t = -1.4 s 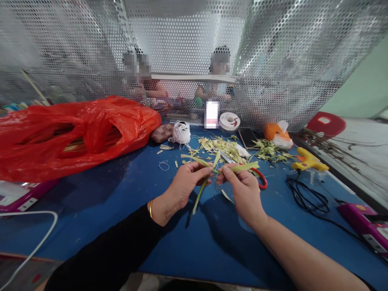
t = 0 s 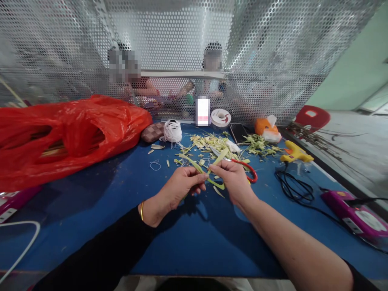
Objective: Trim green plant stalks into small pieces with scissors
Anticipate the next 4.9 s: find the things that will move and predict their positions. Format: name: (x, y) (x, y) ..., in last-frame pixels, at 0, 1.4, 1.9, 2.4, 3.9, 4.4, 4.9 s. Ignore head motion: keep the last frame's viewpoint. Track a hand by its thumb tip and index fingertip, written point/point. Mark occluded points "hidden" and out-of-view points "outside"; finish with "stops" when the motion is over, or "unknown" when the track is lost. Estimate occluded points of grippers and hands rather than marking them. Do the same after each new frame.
woven green leaf strips: (207, 175) (191, 160) (191, 161) (191, 161) (195, 166) (195, 166) (194, 163)
left hand: (212, 176)/(205, 182) (193, 161)/(195, 162) (193, 161)/(195, 163) (194, 162)/(196, 163) (197, 161)/(199, 164) stops
right hand: (210, 164)/(215, 174) (203, 171)/(208, 178) (201, 174)/(206, 179) (202, 176)/(205, 180) (209, 169)/(212, 170) (207, 170)/(209, 172) (205, 171)/(206, 174)

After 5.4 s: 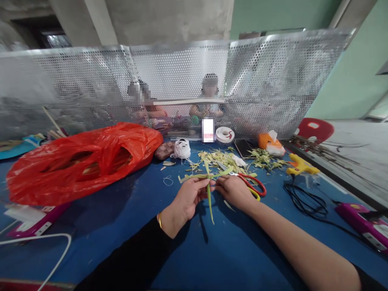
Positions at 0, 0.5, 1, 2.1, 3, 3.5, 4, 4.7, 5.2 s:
woven green leaf strips: (209, 178) (205, 177) (206, 178) (209, 177) (209, 179) (216, 179) (220, 182) (210, 182) (213, 182)
left hand: (211, 180)/(212, 179) (207, 178)/(209, 178) (210, 179)/(211, 176) (209, 178)/(212, 175) (213, 179)/(212, 178) (216, 179)/(216, 176) (211, 172)/(210, 180) (213, 180)/(212, 179) (212, 174)/(214, 178)
right hand: (216, 185)/(217, 190) (216, 187)/(216, 190) (207, 191)/(213, 203) (220, 174)/(219, 182) (224, 171)/(218, 173) (221, 173)/(222, 177) (224, 169)/(224, 179) (214, 187)/(217, 192) (220, 183)/(217, 187)

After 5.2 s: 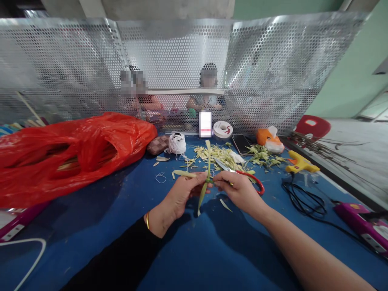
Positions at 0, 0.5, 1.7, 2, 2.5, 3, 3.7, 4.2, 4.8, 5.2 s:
woven green leaf strips: (209, 180) (216, 198) (212, 180) (214, 186) (209, 184) (198, 179) (204, 187) (207, 183) (202, 179) (201, 183)
left hand: (208, 172)/(210, 176) (224, 201)/(225, 204) (218, 188)/(218, 178) (217, 191)/(221, 192) (212, 184)/(216, 187) (200, 176)/(202, 173) (209, 183)/(210, 182) (208, 181)/(210, 180) (202, 177)/(205, 175) (202, 178)/(204, 176)
right hand: (217, 181)/(213, 186) (214, 179)/(215, 184) (221, 179)/(216, 185) (221, 178)/(217, 186) (219, 181)/(215, 186) (206, 207)/(196, 203) (214, 185)/(213, 189) (214, 181)/(217, 184) (212, 188)/(215, 187) (214, 187)/(215, 188)

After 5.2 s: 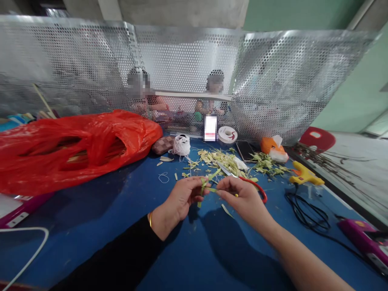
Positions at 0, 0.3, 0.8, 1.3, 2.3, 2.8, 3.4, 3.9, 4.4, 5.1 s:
woven green leaf strips: (205, 186) (215, 194) (215, 198) (212, 186) stops
left hand: (206, 181)/(207, 179) (219, 192)/(221, 194) (223, 196)/(223, 200) (214, 185)/(215, 186) (217, 192)/(215, 194) (218, 192)/(221, 181) (217, 187)/(214, 183) (213, 187)/(210, 182) (213, 189)/(212, 184) (214, 192)/(213, 187)
right hand: (218, 190)/(218, 192) (221, 184)/(226, 175) (221, 186)/(222, 179) (223, 177)/(222, 180) (215, 191)/(217, 196) (220, 184)/(219, 191) (226, 179)/(220, 179) (222, 187)/(225, 198) (222, 192)/(224, 201) (219, 191)/(220, 199)

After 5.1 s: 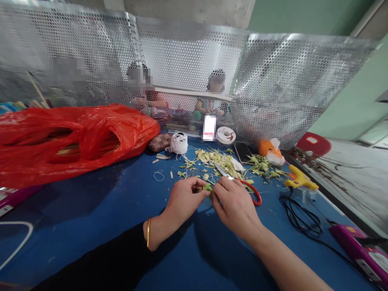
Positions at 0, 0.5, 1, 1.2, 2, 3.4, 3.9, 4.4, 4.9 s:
woven green leaf strips: (209, 188) (207, 187) (208, 188) (202, 176) (202, 166) (214, 176) (216, 178) (203, 161) (202, 170)
left hand: (208, 193)/(209, 188) (212, 192)/(210, 191) (212, 192)/(210, 189) (205, 180)/(204, 179) (203, 168)/(205, 166) (213, 178)/(215, 183) (217, 182)/(218, 192) (206, 164)/(205, 166) (207, 165)/(212, 173)
right hand: (214, 191)/(215, 200) (213, 187)/(214, 197) (214, 187)/(214, 193) (208, 176)/(208, 182) (206, 162)/(206, 162) (212, 155)/(216, 162) (210, 154)/(214, 162) (209, 156)/(207, 157) (205, 159)/(207, 164)

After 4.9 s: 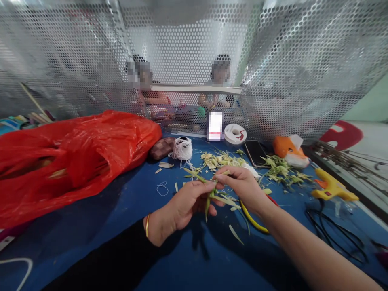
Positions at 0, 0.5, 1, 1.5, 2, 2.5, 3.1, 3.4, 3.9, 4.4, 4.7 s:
woven green leaf strips: (211, 189) (209, 179) (204, 174) (204, 173) (205, 172) (205, 177) (206, 177) (206, 178) (205, 175) (212, 181) (210, 181)
left hand: (217, 183)/(224, 190) (215, 177)/(215, 185) (212, 176)/(208, 176) (210, 176)/(206, 168) (210, 175)/(207, 168) (215, 180)/(212, 176) (217, 181)/(215, 179) (217, 179)/(208, 186) (211, 176)/(210, 176) (215, 179)/(218, 182) (213, 179)/(214, 180)
right hand: (214, 176)/(216, 181) (235, 156)/(233, 160) (201, 191)/(202, 198) (208, 189)/(212, 204) (215, 173)/(217, 179) (216, 181)/(218, 190) (218, 179)/(223, 189) (218, 181)/(227, 192) (217, 184)/(224, 192) (215, 175)/(218, 182) (214, 176)/(216, 184)

